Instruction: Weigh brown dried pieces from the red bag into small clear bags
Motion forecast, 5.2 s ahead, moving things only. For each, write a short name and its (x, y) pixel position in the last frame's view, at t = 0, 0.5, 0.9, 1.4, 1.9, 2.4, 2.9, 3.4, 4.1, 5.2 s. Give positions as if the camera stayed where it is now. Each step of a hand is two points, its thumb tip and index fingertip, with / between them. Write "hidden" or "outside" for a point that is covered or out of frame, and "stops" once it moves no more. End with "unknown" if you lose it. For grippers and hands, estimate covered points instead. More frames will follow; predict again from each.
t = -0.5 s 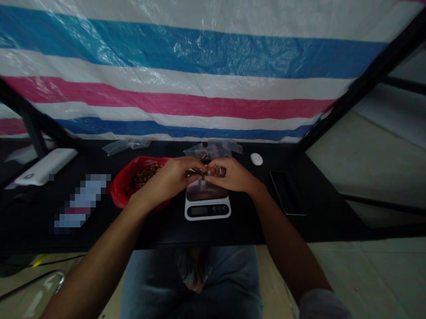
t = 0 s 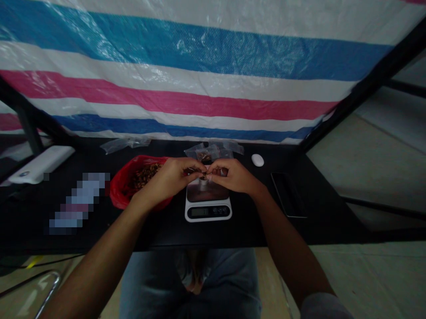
left hand: (203, 174)/(207, 173) (202, 173)/(203, 169) (194, 171)/(196, 168) (198, 168)/(200, 168) (199, 166)/(199, 169) (199, 170)/(204, 172) (197, 171)/(203, 175) (196, 170)/(199, 173) (199, 174)/(204, 174) (193, 172)/(198, 168)
right hand: (207, 177)/(205, 176) (208, 171)/(203, 169) (206, 174)/(200, 174) (203, 170)/(202, 171) (201, 173)/(201, 172) (208, 175)/(208, 175) (205, 195)/(204, 198) (204, 198)/(207, 203) (201, 197)/(200, 200) (206, 166)/(202, 171)

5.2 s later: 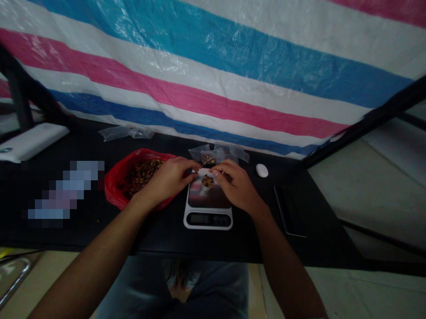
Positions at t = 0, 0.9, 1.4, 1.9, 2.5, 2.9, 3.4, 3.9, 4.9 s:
small clear zip bag with brown pieces: (207, 158) (207, 158) (207, 158) (207, 158) (210, 157) (222, 156) (198, 145) (183, 173) (193, 176)
left hand: (198, 174)/(203, 171) (197, 171)/(204, 165) (204, 171)/(208, 166) (206, 179)/(211, 173) (212, 154)/(217, 147) (222, 163)/(227, 160) (207, 142)/(204, 128) (195, 182)/(199, 157) (200, 188)/(206, 158)
right hand: (213, 171)/(208, 175) (216, 171)/(211, 172) (216, 171)/(211, 172) (216, 171)/(211, 173) (235, 158)/(230, 157) (235, 158)/(230, 159) (226, 165)/(221, 162) (214, 191)/(210, 176) (209, 184)/(205, 173)

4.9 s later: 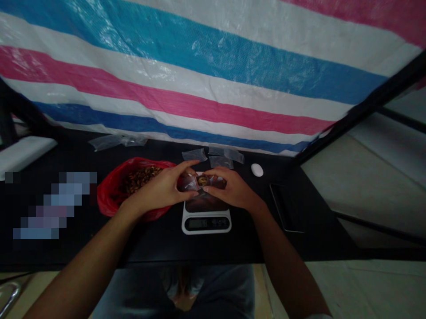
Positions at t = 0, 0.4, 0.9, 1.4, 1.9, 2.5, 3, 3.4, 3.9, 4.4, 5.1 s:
small clear zip bag with brown pieces: (189, 181) (189, 181) (190, 180) (193, 179) (196, 182) (193, 177) (188, 174) (194, 179) (198, 175) (206, 177) (201, 182)
small clear plastic cup: (204, 182) (207, 180) (207, 179) (208, 176) (207, 176) (209, 171) (211, 180) (214, 180) hidden hidden hidden
left hand: (196, 193)/(200, 162) (200, 191)/(202, 161) (201, 191)/(202, 161) (204, 190)/(204, 163) (205, 192)/(205, 163) (201, 188)/(200, 155) (200, 177)/(194, 159) (206, 187)/(198, 156) (203, 181)/(206, 170) (199, 170)/(207, 164) (200, 174)/(202, 174)
right hand: (205, 188)/(201, 177) (204, 188)/(201, 176) (205, 186)/(203, 175) (206, 181)/(200, 165) (203, 183)/(205, 168) (211, 177)/(212, 163) (209, 188)/(204, 174) (207, 183)/(205, 179) (212, 173)/(212, 175) (215, 169)/(214, 172) (206, 175)/(205, 177)

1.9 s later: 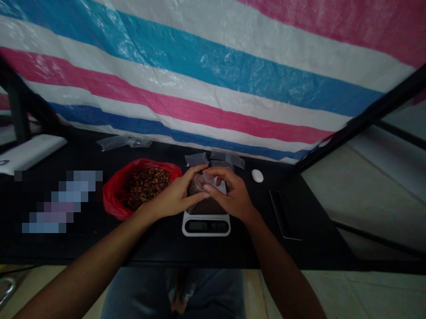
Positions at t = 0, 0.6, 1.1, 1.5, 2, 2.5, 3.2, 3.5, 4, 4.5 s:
small clear zip bag with brown pieces: (198, 184) (195, 180) (191, 177) (196, 182) (200, 178) (207, 180) (203, 185) (203, 186) (204, 185) (200, 182)
left hand: (207, 195)/(208, 166) (202, 190)/(203, 159) (202, 180)/(197, 162) (208, 190)/(201, 159) (206, 184)/(208, 174) (202, 174)/(209, 168) (203, 177)/(204, 177) (204, 178)/(205, 181) (207, 179)/(205, 182) (201, 172)/(203, 177)
right hand: (205, 186)/(208, 172) (213, 180)/(215, 167) (210, 191)/(206, 178) (209, 186)/(207, 182) (214, 176)/(214, 179) (218, 173)/(216, 175) (209, 179)/(208, 180) (207, 178)/(207, 181) (208, 179)/(209, 183) (210, 177)/(212, 181)

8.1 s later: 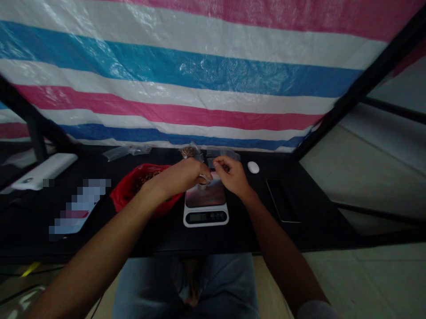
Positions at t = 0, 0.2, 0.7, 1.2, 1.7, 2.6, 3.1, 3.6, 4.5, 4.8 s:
small clear plastic cup: (203, 183) (203, 182) (194, 178) (193, 180) (191, 183) (203, 187) stops
left hand: (204, 181)/(209, 188) (204, 181)/(213, 178) (195, 181)/(197, 174) (146, 181)/(158, 176) (190, 186)/(197, 183) (163, 197)/(164, 185) (157, 196)/(164, 183) (152, 191)/(161, 187) (208, 179)/(217, 176) (206, 180)/(216, 176)
right hand: (214, 163)/(211, 166) (215, 163)/(211, 166) (211, 178)/(209, 181) (171, 187)/(169, 188) (225, 196)/(221, 189) (228, 213)/(225, 194) (227, 212)/(224, 194) (226, 207)/(225, 191) (227, 202)/(227, 194) (229, 202)/(227, 196)

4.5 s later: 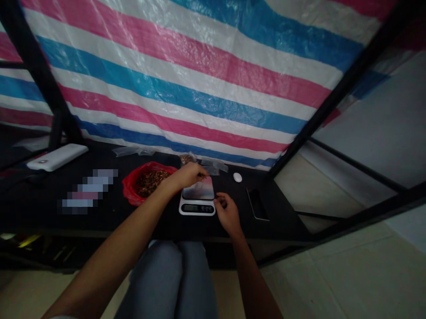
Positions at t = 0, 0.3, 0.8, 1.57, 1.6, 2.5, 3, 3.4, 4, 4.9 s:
left hand: (203, 178)/(210, 177) (201, 179)/(209, 177) (202, 171)/(209, 171) (197, 176)/(201, 177) (198, 176)/(202, 177) (168, 185)/(173, 185) (180, 172)/(183, 172) (203, 176)/(206, 178) (201, 181)/(209, 176) (193, 177)/(195, 180)
right hand: (215, 199)/(215, 194) (217, 199)/(215, 196) (220, 197)/(217, 196) (207, 190)/(206, 193) (207, 190)/(206, 193) (201, 179)/(201, 179) (208, 172)/(205, 173) (212, 175)/(209, 172) (209, 175)/(205, 176) (204, 173)/(204, 172)

